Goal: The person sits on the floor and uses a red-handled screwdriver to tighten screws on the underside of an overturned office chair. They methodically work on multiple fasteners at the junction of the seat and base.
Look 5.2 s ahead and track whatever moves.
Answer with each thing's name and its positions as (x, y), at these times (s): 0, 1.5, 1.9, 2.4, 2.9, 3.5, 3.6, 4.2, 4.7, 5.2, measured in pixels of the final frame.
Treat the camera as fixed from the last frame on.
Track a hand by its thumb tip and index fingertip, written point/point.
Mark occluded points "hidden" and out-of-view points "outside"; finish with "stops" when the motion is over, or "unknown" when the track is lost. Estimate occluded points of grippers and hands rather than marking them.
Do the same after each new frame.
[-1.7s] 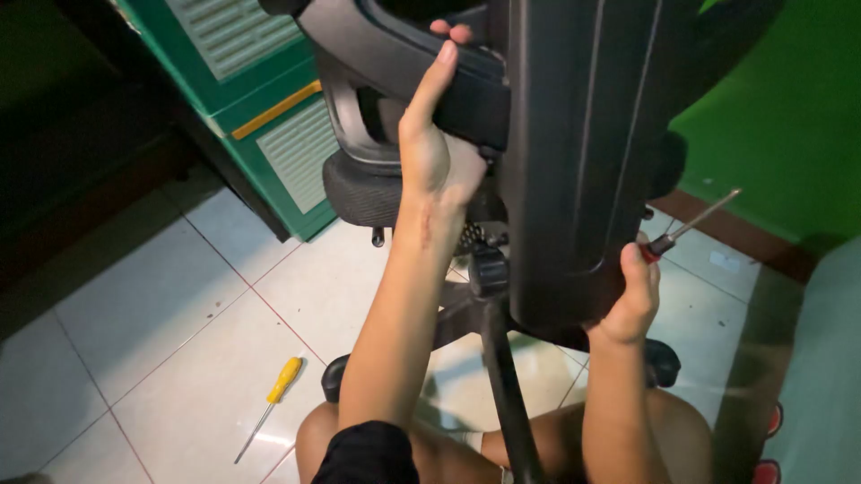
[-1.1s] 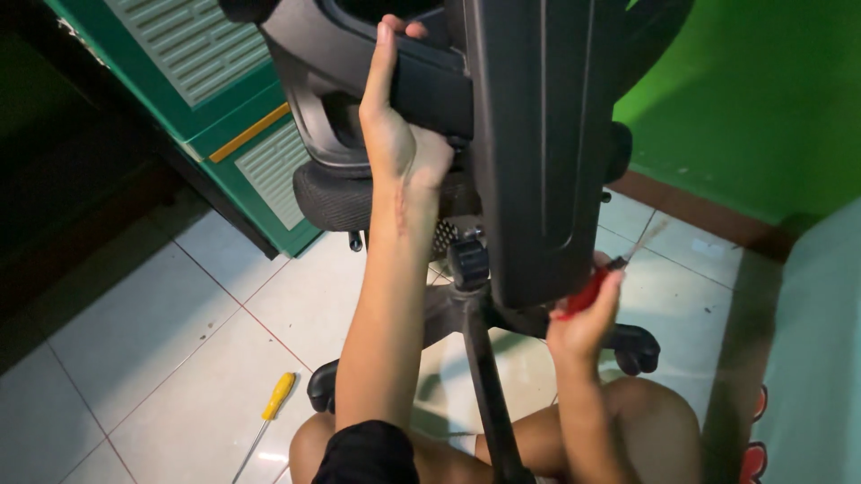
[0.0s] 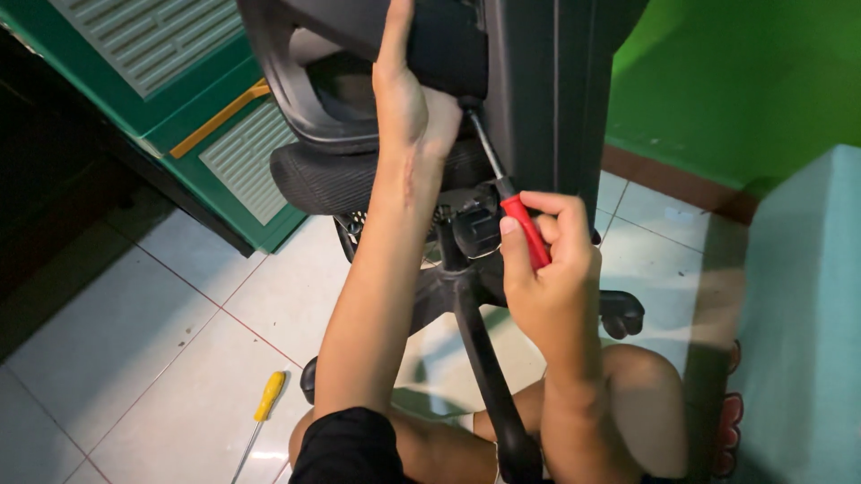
red-handled screwdriver: (509, 196) (515, 194) (522, 196) (518, 192) (525, 192) (605, 234) (623, 257) (614, 256) (638, 262) (685, 296)
left hand: (401, 9)/outside (465, 94)/(446, 16) (481, 95)/(452, 18) (490, 92)/(465, 18) (494, 88)/(463, 25) (497, 100)/(468, 0) (501, 106)/outside (515, 125)/(478, 14) (502, 126)/(467, 35) (483, 128)/(426, 22)
right hand: (510, 221)/(526, 203) (516, 216)/(526, 196) (509, 215)/(539, 205) (510, 208)/(522, 195) (515, 205)/(533, 193) (610, 243)/(572, 260) (606, 235)/(569, 256) (605, 231)/(575, 222) (617, 237)/(577, 222) (646, 293)/(642, 307)

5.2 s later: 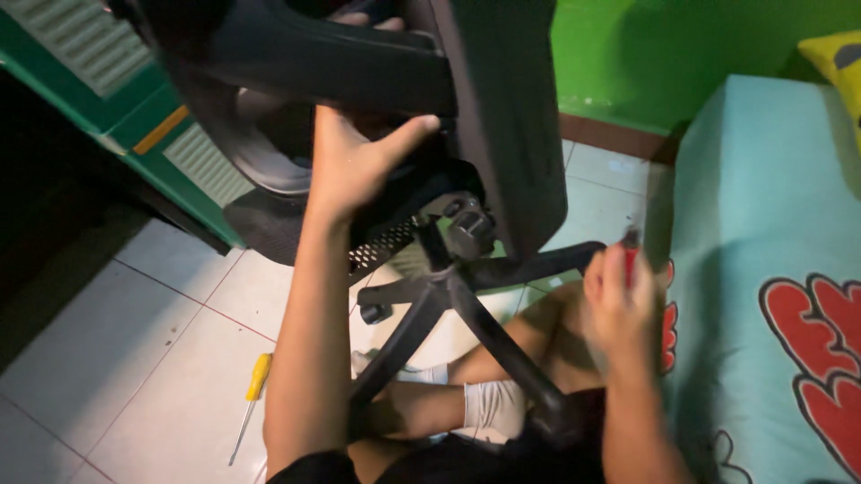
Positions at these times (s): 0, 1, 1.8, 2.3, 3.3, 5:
red-handled screwdriver: (630, 253) (476, 219) (471, 218) (464, 223) (482, 225) (461, 415)
black office chair: (410, 168) (401, 172) (402, 179) (402, 184) (423, 186) hidden
left hand: (430, 127)/(364, 37) (418, 129)/(382, 50) (422, 144)/(384, 86) (423, 138)/(389, 90) (429, 144)/(392, 95) unknown
right hand: (597, 255)/(596, 269) (503, 246)/(470, 245) (496, 244)/(469, 233) (489, 261)/(464, 261) (499, 274)/(496, 262) (453, 378)/(455, 376)

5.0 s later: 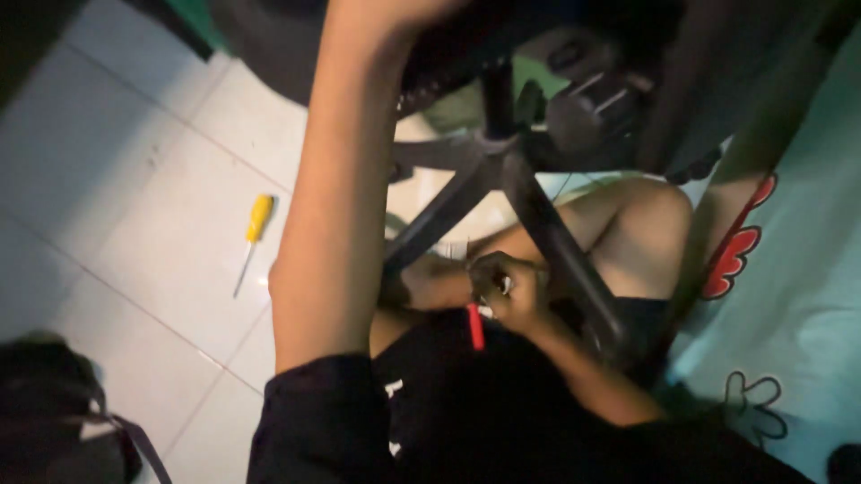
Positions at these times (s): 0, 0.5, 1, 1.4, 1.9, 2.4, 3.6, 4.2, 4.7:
red-handled screwdriver: (475, 316) (482, 300) (515, 336) (638, 145) (656, 73) (650, 52) (604, 76) (562, 79) (587, 80)
black office chair: hidden hidden (489, 32) outside outside outside outside outside outside
right hand: (472, 277)/(472, 272) (477, 304)/(484, 293) (513, 357)/(513, 320) (632, 185)/(679, 121) (656, 106)/(683, 55) (646, 92)/(686, 31) (579, 115)/(641, 71) (548, 119)/(582, 74) (581, 114)/(612, 68)

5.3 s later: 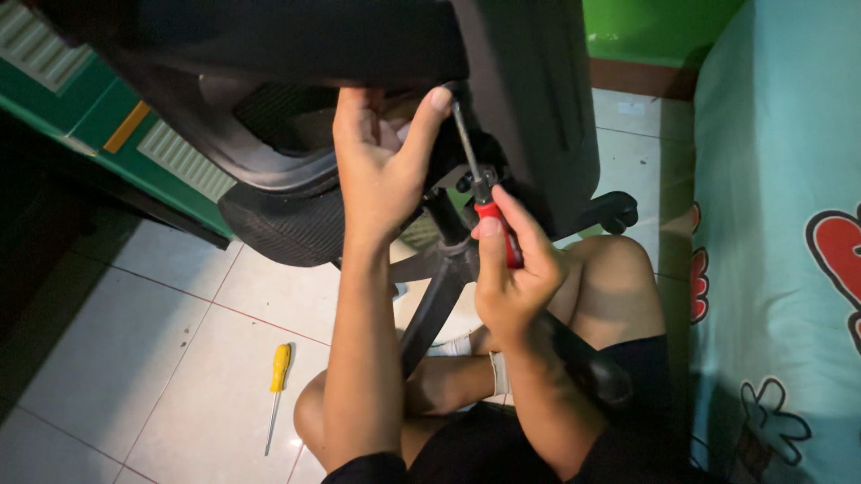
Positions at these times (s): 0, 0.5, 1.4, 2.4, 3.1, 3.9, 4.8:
red-handled screwdriver: (483, 199) (476, 200) (468, 216) (465, 215) (469, 210) (479, 180) (465, 185)
black office chair: (424, 128) (421, 125) (416, 142) (416, 145) (405, 135) (392, 109) (386, 107)
left hand: (438, 99)/(404, 57) (410, 94)/(370, 42) (415, 115)/(381, 80) (419, 117)/(387, 86) (413, 123)/(375, 87) (448, 122)/(353, 37) (436, 105)/(352, 29)
right hand: (487, 220)/(496, 191) (480, 211)/(488, 181) (472, 238)/(478, 209) (459, 239)/(471, 206) (456, 233)/(479, 205) (468, 200)/(493, 182) (498, 236)/(461, 237)

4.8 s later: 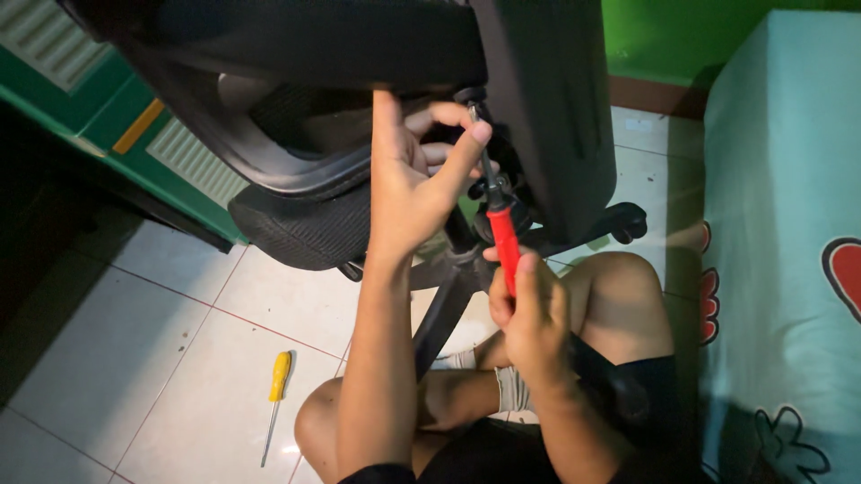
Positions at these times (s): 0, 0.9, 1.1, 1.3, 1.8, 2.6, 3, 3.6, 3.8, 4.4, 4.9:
red-handled screwdriver: (496, 206) (512, 206) (515, 209) (506, 211) (504, 206) (507, 211) (491, 212) (505, 202) (507, 199) (507, 192) (497, 193)
black office chair: (430, 128) (427, 134) (430, 133) (429, 137) (419, 132) (410, 138) (402, 140) (395, 131) (388, 130) (372, 124) (363, 126)
left hand: (481, 129)/(402, 51) (459, 114)/(422, 71) (458, 117)/(413, 57) (457, 112)/(418, 58) (447, 113)/(420, 73) (450, 117)/(428, 81) (450, 117)/(430, 84) (482, 131)/(400, 49) (483, 126)/(402, 46) (451, 107)/(407, 48) (450, 97)/(412, 43)
right hand: (529, 257)/(489, 256) (538, 244)/(531, 256) (519, 257)/(541, 249) (516, 241)/(510, 250) (495, 248)/(524, 236) (502, 237)/(522, 235) (476, 244)/(488, 240) (527, 217)/(491, 225) (492, 239)/(521, 210) (494, 222)/(512, 212) (486, 213)/(512, 213)

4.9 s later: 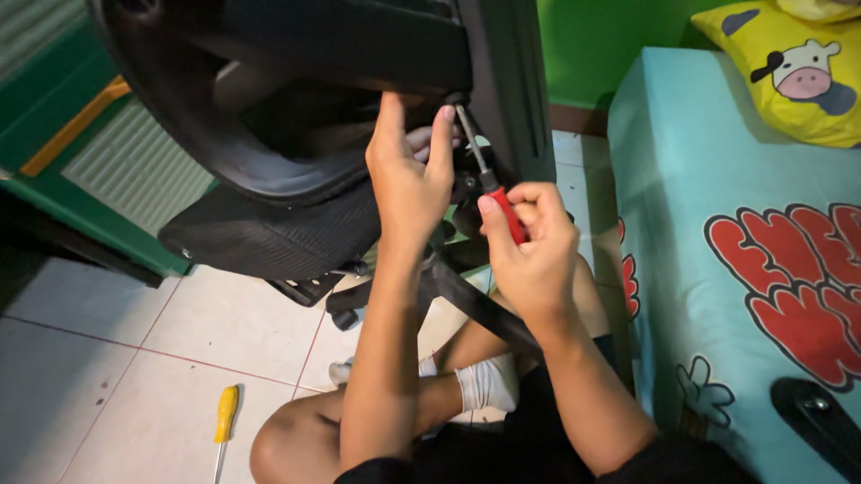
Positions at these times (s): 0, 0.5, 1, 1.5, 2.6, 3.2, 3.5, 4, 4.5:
red-handled screwdriver: (492, 187) (494, 179) (484, 178) (482, 179) (486, 184) (479, 179) stops
left hand: (448, 108)/(413, 64) (443, 111)/(412, 75) (443, 107)/(404, 65) (443, 107)/(415, 77) stops
right hand: (486, 204)/(506, 204) (491, 192)/(494, 196) (494, 186)/(511, 196) (477, 191)/(478, 192) (476, 199)/(491, 201) (492, 187)/(482, 199) (480, 186)/(484, 203) (482, 190)/(479, 191) (475, 190)/(477, 203)

